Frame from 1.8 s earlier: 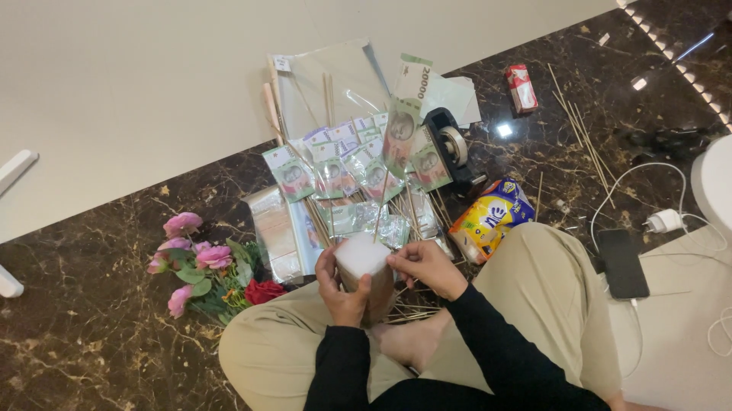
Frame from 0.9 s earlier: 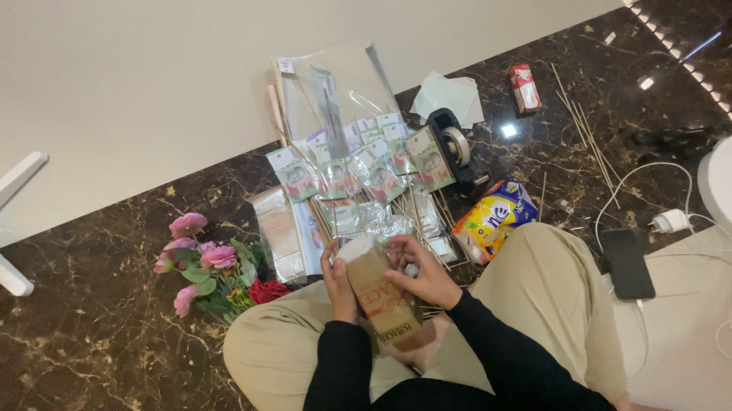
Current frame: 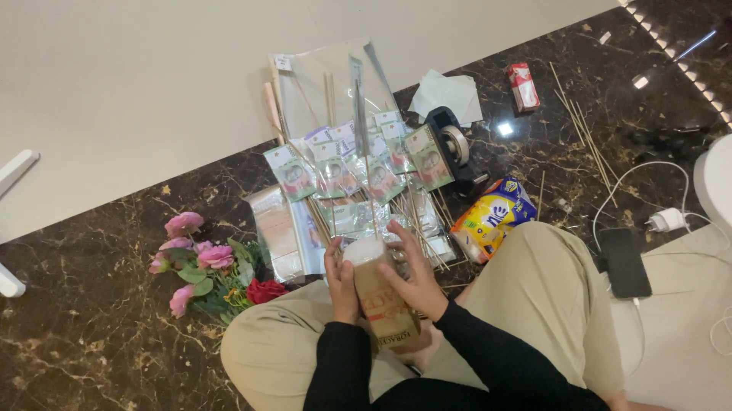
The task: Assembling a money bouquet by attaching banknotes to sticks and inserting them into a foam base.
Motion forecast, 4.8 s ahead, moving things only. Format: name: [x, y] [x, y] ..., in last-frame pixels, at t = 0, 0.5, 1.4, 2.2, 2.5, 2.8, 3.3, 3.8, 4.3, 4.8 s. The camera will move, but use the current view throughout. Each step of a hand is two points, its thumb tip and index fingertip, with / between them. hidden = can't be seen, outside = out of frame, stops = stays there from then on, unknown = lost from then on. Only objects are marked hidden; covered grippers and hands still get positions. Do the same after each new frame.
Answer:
white foam block wrapped in brown paper with a banknote on a stick: [381, 291] [394, 274] [379, 265] [377, 268] [376, 265] [374, 263] [367, 251] [366, 251] [364, 248] [360, 249]
left hand: [347, 262]/[337, 238] [384, 267]/[370, 245] [362, 260]/[349, 246] [362, 259]/[348, 246] [360, 259]/[346, 246] [366, 259]/[339, 245] [379, 264]/[337, 246] [381, 264]/[338, 245] [382, 265]/[337, 245] [380, 266]/[331, 246]
right hand: [380, 264]/[384, 225] [402, 244]/[407, 213] [491, 176]/[493, 177] [483, 188]/[484, 189] [481, 195]/[486, 193] [475, 197]/[475, 196] [372, 252]/[370, 255] [375, 248]/[372, 252] [374, 246]/[374, 251] [372, 249]/[380, 256]

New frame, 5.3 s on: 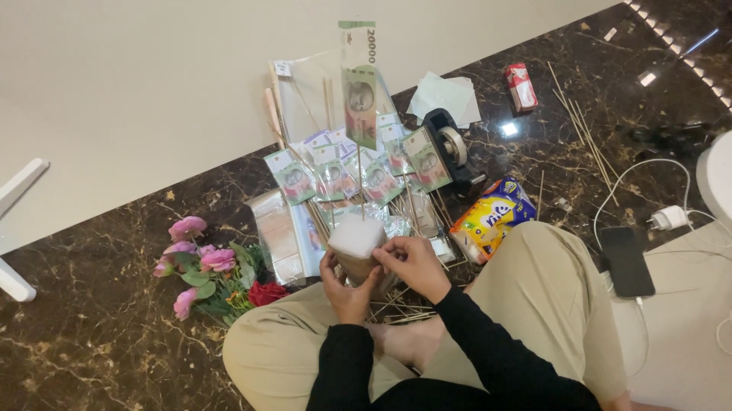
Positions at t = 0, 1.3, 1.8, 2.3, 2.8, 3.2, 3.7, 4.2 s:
white foam block wrapped in brown paper with a banknote on a stick: [359, 252] [377, 270] [386, 273] [387, 276] [385, 268] [394, 287] [380, 271] [375, 267]
left hand: [382, 269]/[332, 250] [376, 266]/[344, 248] [381, 270]/[354, 248] [379, 272]/[361, 249] [395, 275]/[364, 245] [389, 274]/[370, 247] [372, 267]/[345, 245] [367, 264]/[340, 245]
right hand: [376, 253]/[380, 260] [374, 260]/[369, 232] [381, 261]/[386, 227] [377, 265]/[382, 240] [386, 257]/[389, 235] [399, 247]/[392, 240] [483, 184]/[485, 178] [476, 172]/[480, 175]

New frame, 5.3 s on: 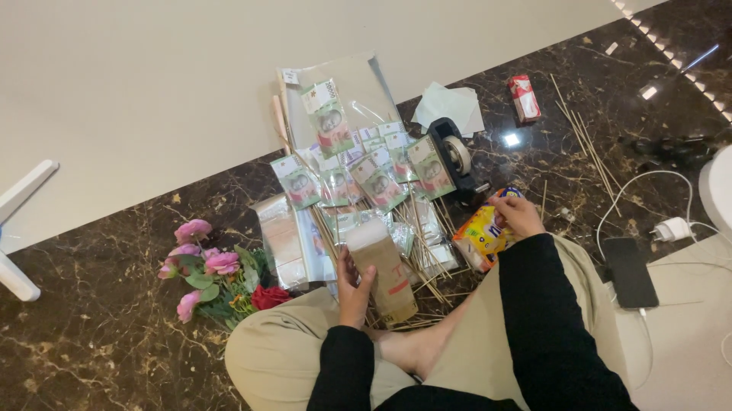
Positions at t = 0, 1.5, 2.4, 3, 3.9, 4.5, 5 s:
right hand: [492, 199]/[492, 203] [490, 201]/[493, 201] [496, 194]/[498, 201] [486, 193]/[490, 197] [488, 195]/[492, 198] [481, 200]/[483, 201] [394, 240]/[394, 242]

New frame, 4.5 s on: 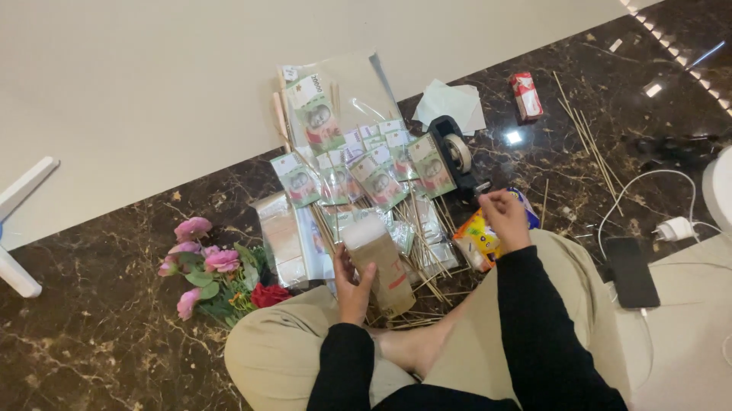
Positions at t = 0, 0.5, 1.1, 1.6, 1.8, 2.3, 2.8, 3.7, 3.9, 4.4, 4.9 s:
left hand: [374, 264]/[341, 243] [382, 266]/[341, 242] [384, 267]/[340, 242] [387, 268]/[340, 243] [388, 270]/[339, 243] [386, 271]/[340, 244] [380, 267]/[339, 242] [373, 265]/[343, 243] stops
right hand: [480, 199]/[482, 200] [392, 240]/[392, 242] [392, 236]/[393, 240] [391, 234]/[396, 242] [391, 235]/[398, 244] [393, 239]/[400, 246] [393, 250]/[398, 245] [384, 256]/[376, 225] [386, 260]/[378, 228] [486, 182]/[489, 176] [480, 171]/[482, 174]

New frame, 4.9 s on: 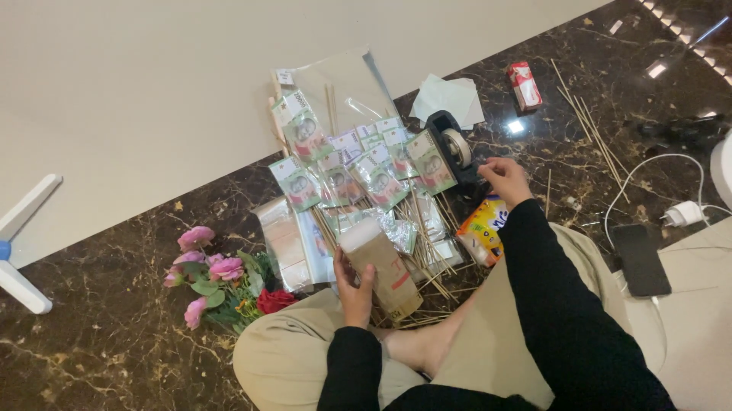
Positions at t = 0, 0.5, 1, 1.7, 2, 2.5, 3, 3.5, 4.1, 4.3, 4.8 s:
right hand: [481, 168]/[484, 172] [499, 198]/[501, 201] [486, 195]/[488, 197] [485, 195]/[487, 194] [486, 196]/[487, 194] [487, 197]/[489, 197] [456, 218]/[456, 219] [386, 249]/[384, 252] stops

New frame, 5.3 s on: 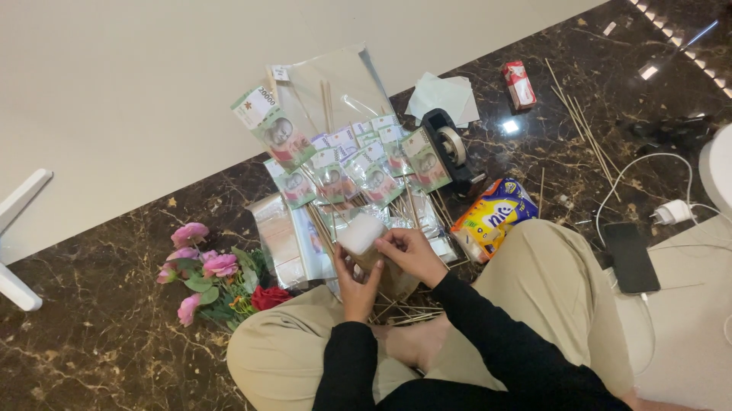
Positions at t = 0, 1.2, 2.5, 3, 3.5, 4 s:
white foam block wrapped in brown paper with a banknote on a stick: [373, 253] [366, 254] [379, 264] [380, 268] [379, 256] [382, 265]
left hand: [383, 263]/[339, 244] [383, 266]/[333, 247] [377, 263]/[340, 244] stops
right hand: [378, 242]/[380, 248] [381, 250]/[386, 255] [386, 242]/[372, 227] [371, 260]/[366, 237] [378, 277]/[381, 218] [475, 170]/[479, 169]

